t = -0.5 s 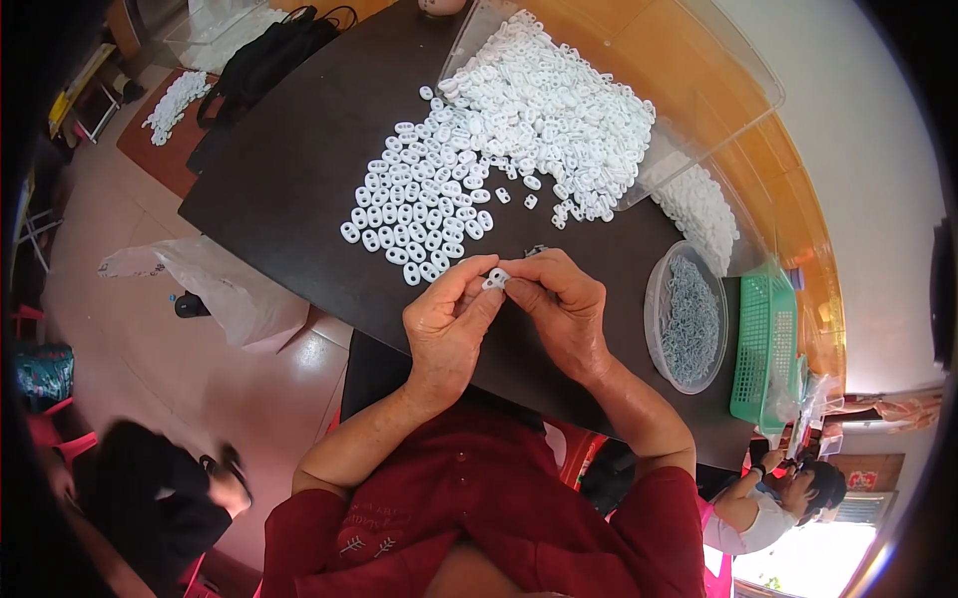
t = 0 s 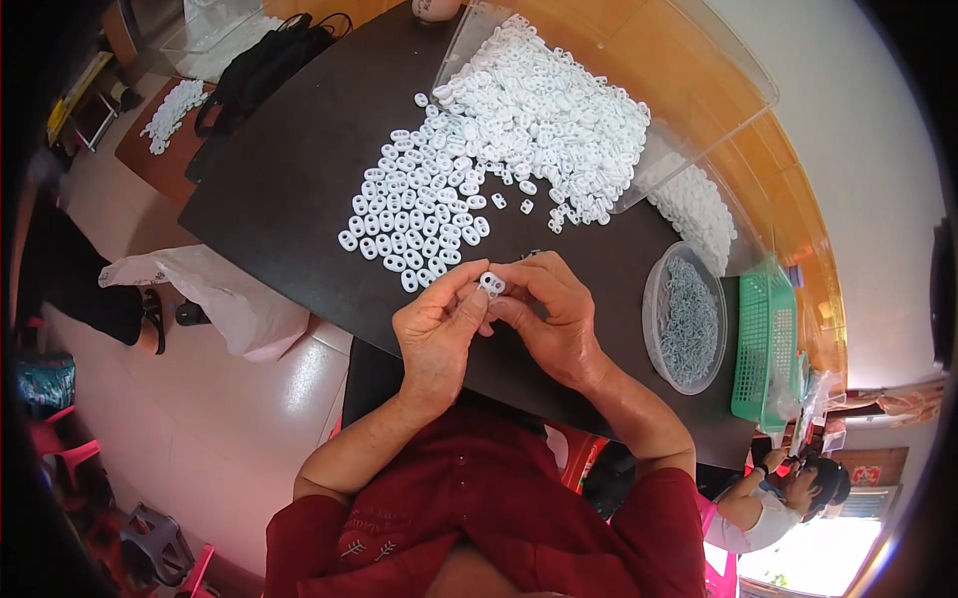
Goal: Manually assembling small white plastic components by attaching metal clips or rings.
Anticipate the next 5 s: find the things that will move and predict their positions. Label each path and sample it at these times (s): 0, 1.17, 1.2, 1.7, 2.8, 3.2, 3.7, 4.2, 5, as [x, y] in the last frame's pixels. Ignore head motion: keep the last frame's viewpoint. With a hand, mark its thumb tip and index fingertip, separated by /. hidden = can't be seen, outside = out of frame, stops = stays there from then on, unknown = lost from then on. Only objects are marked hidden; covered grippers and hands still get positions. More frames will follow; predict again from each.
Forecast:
white oval two-hole cord lock: [491, 283] [496, 284] [496, 284] [491, 290] [487, 295] [488, 297] [520, 283] hidden hidden
left hand: [483, 293]/[486, 263] [486, 293]/[490, 263] [486, 292]/[491, 263] [480, 295]/[487, 269] [472, 296]/[482, 281] [472, 292]/[482, 284] [492, 300]/[497, 265] [493, 247]/[499, 232] [500, 201]/[505, 196]
right hand: [498, 304]/[497, 269] [497, 303]/[506, 270] [497, 302]/[506, 270] [489, 309]/[503, 272] [485, 305]/[496, 280] [485, 306]/[495, 285] [532, 290]/[540, 270] [771, 203]/[773, 199] [564, 226]/[561, 215]

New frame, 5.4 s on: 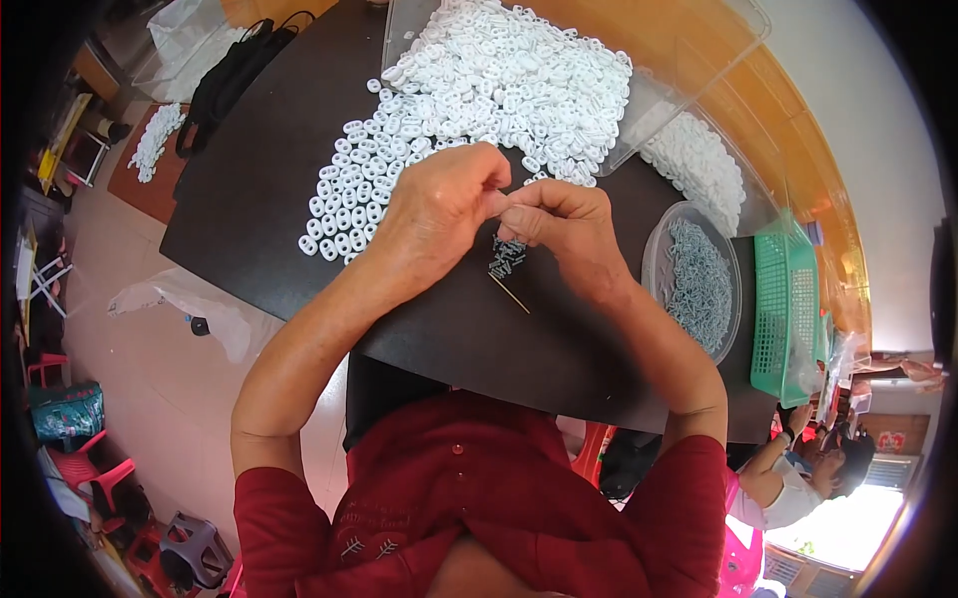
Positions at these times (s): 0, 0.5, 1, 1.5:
small white plastic insert: hidden [476, 225] [458, 281] [463, 287]
small metal spring: hidden [507, 233] [542, 236] [535, 233]
left hand: [501, 201]/[497, 194] [473, 221]/[475, 208] [458, 280]/[463, 262] [464, 288]/[465, 269]
right hand: [510, 213]/[499, 211] [523, 239]/[519, 230] [554, 241]/[552, 230] [552, 239]/[546, 230]

